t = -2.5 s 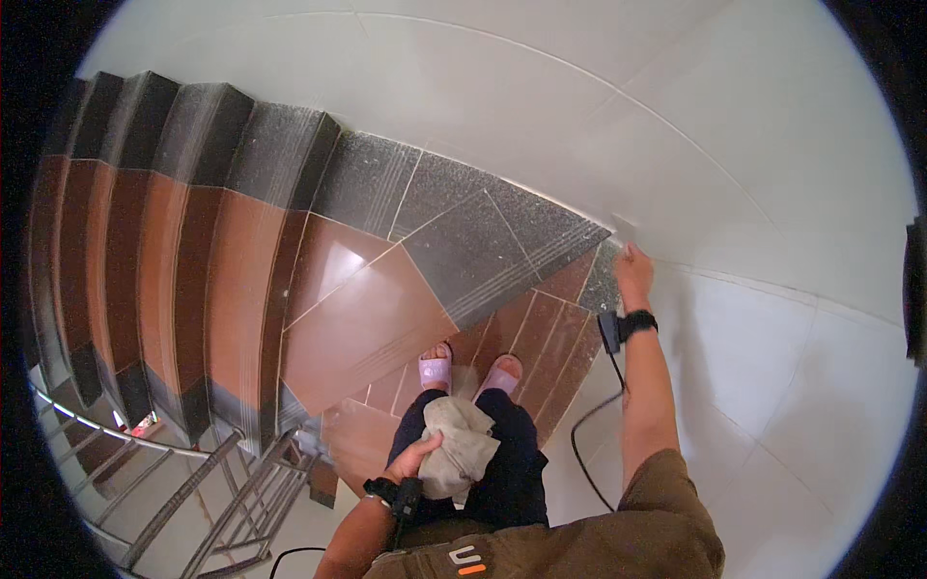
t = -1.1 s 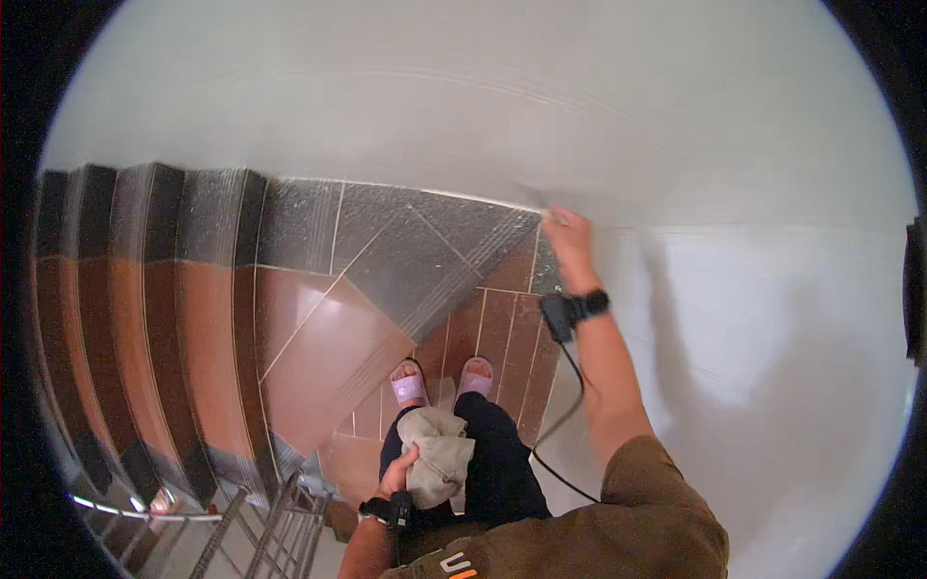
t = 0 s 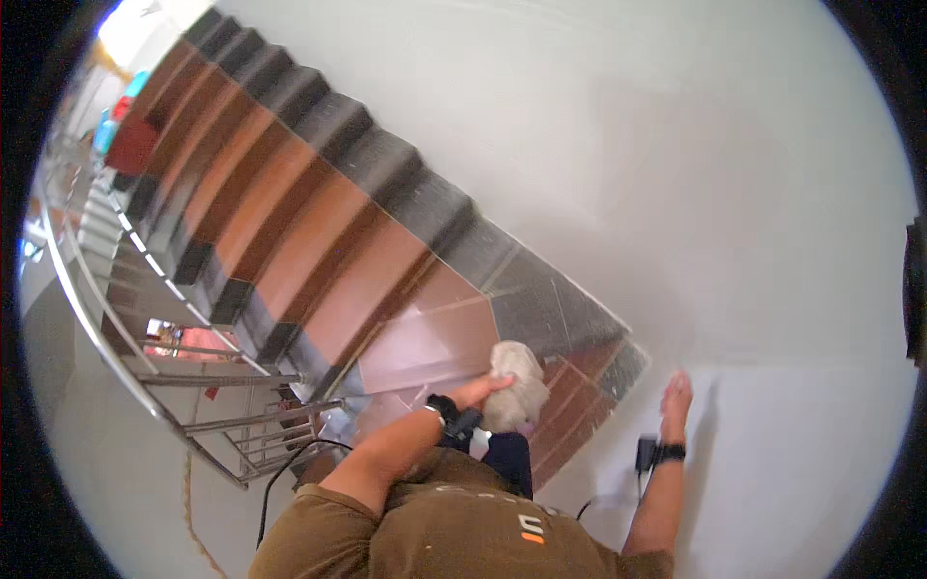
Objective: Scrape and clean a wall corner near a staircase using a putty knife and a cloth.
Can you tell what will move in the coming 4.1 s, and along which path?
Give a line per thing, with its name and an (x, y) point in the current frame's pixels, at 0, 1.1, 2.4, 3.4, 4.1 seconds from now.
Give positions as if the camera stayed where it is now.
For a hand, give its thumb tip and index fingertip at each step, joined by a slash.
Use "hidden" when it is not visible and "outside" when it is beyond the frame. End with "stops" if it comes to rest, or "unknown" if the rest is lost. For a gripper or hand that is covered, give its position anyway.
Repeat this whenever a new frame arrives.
beige cloth: (516, 388) (533, 402) (476, 322) (479, 367) (507, 381)
putty knife with wooden handle: (679, 368) (492, 474) hidden hidden hidden
left hand: (513, 378)/(525, 386) (548, 377)/(552, 394) (474, 290)/(491, 307) (488, 337)/(502, 359) (520, 352)/(531, 380)
right hand: (675, 376)/(671, 375) (479, 497)/(490, 479) unknown

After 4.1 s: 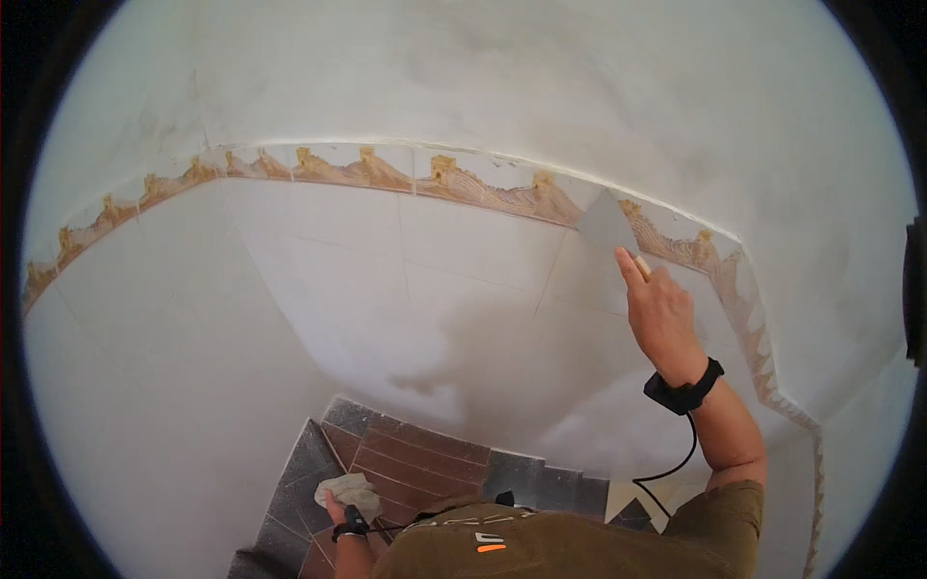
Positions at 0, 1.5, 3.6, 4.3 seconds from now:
putty knife with wooden handle: (620, 242) (589, 231) (535, 234) (525, 228)
left hand: (323, 489)/(343, 476) (333, 486)/(354, 477) (326, 489)/(345, 480) (316, 507)/(335, 495)
right hand: (644, 289)/(631, 251) (610, 274)/(594, 239) (542, 266)/(549, 241) (528, 257)/(538, 247)

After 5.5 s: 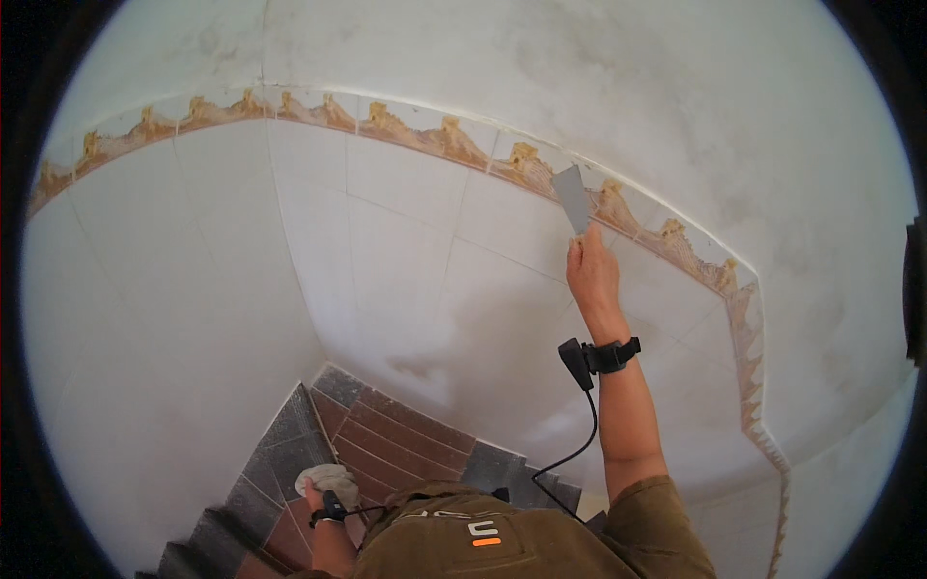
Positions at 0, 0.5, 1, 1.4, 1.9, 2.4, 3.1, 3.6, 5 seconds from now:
putty knife with wooden handle: (578, 214) (586, 225) (586, 227) (582, 225) (576, 224) (571, 241) (643, 255) (645, 263) (612, 269)
left hand: (301, 476)/(320, 465) (300, 473)/(319, 463) (306, 472)/(326, 463) (306, 475)/(326, 466) (303, 473)/(325, 463) (303, 470)/(319, 463) (315, 464)/(336, 457) (314, 464)/(335, 459) (322, 457)/(339, 453)
right hand: (575, 246)/(585, 237) (579, 252)/(589, 241) (579, 252)/(588, 246) (576, 248)/(588, 243) (574, 250)/(584, 242) (567, 263)/(570, 260) (645, 272)/(637, 277) (648, 281)/(641, 285) (608, 289)/(604, 293)

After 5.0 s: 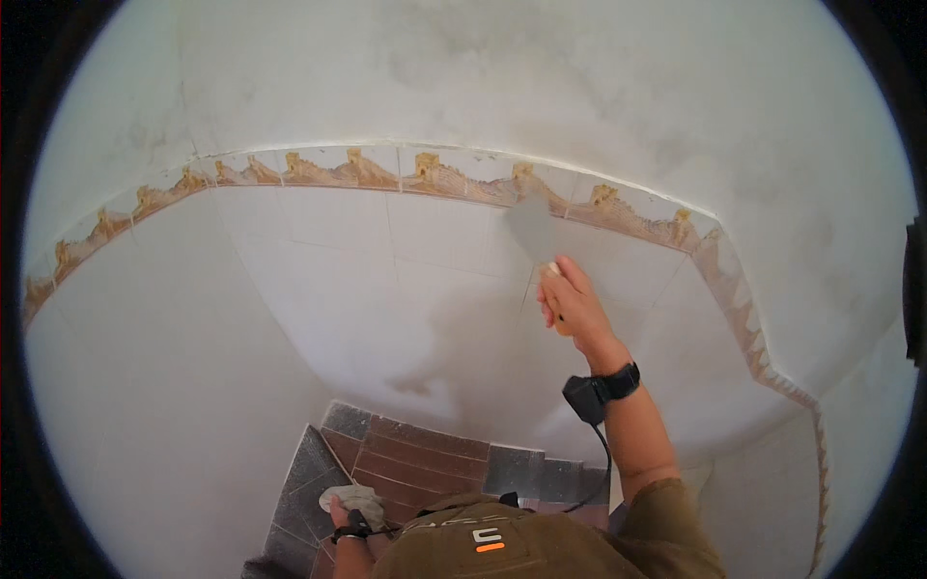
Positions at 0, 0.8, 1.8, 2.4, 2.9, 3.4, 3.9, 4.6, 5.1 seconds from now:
beige cloth: (356, 504) (352, 511) (310, 529) (334, 523) (336, 531) (340, 529) stops
putty knife with wooden handle: (542, 252) (566, 259) (518, 262) (530, 252) (517, 229) (514, 237) (523, 239) (512, 246) (523, 226)
left hand: (332, 494)/(348, 487) (324, 503)/(336, 498) (285, 522)/(301, 517) (306, 522)/(326, 515) (310, 529)/(328, 521) (312, 529)/(328, 522) (317, 525)/(335, 519) stops
right hand: (541, 274)/(540, 279) (562, 278)/(557, 272) (509, 279)/(494, 281) (517, 270)/(505, 271) (510, 254)/(495, 255) (507, 256)/(494, 263) (517, 263)/(506, 268) (504, 264)/(493, 274) (517, 250)/(502, 254)

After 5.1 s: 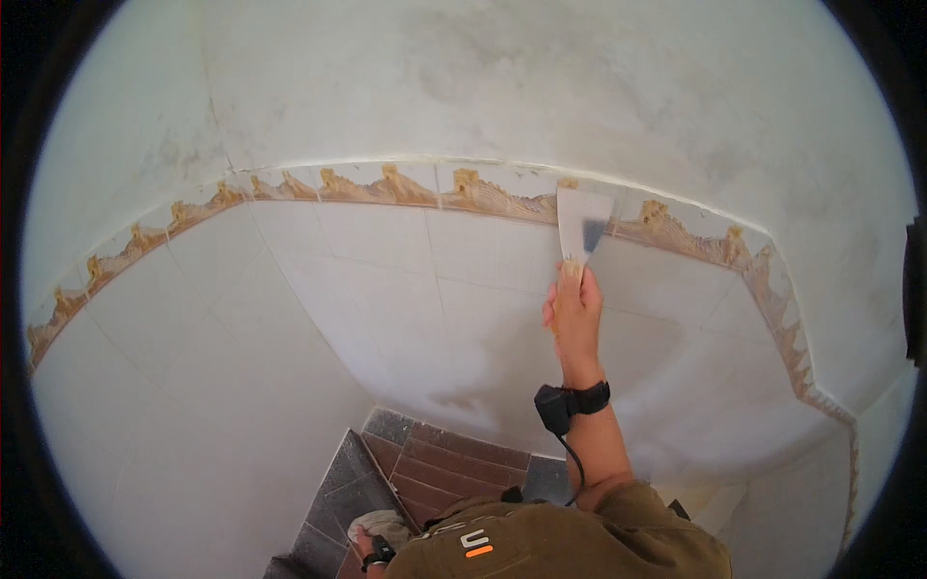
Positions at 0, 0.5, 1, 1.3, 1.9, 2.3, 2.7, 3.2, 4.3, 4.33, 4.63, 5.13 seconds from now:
putty knife with wooden handle: (577, 246) (574, 240) (597, 296) (597, 273) (593, 276) (600, 271) (628, 287) (612, 279) (581, 269) (585, 273) (570, 256) (558, 258)
right hand: (571, 271)/(555, 275) (566, 264)/(554, 267) (603, 336)/(603, 314) (600, 317)/(602, 281) (588, 315)/(595, 276) (594, 322)/(608, 272) (609, 343)/(637, 284) (594, 341)/(620, 280) (587, 302)/(582, 269) (589, 303)/(585, 271) (586, 296)/(578, 260) (576, 295)/(575, 255)

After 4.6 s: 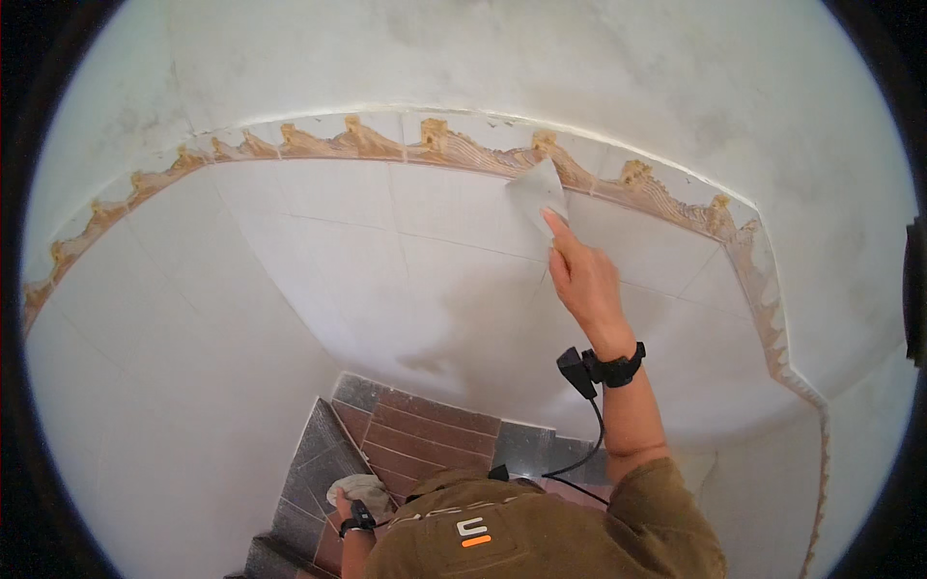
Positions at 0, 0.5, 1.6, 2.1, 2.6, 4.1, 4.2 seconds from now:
putty knife with wooden handle: (547, 216) (534, 217) (583, 239) (578, 242) (584, 247) (593, 254) (594, 251)
left hand: (334, 485)/(351, 478) (336, 483)/(351, 477) (359, 493)/(356, 500) stops
right hand: (562, 258)/(555, 221) (552, 257)/(552, 215) (594, 273)/(601, 239) (585, 273)/(591, 239) (592, 277)/(598, 246) (601, 289)/(607, 253) (603, 290)/(610, 256)

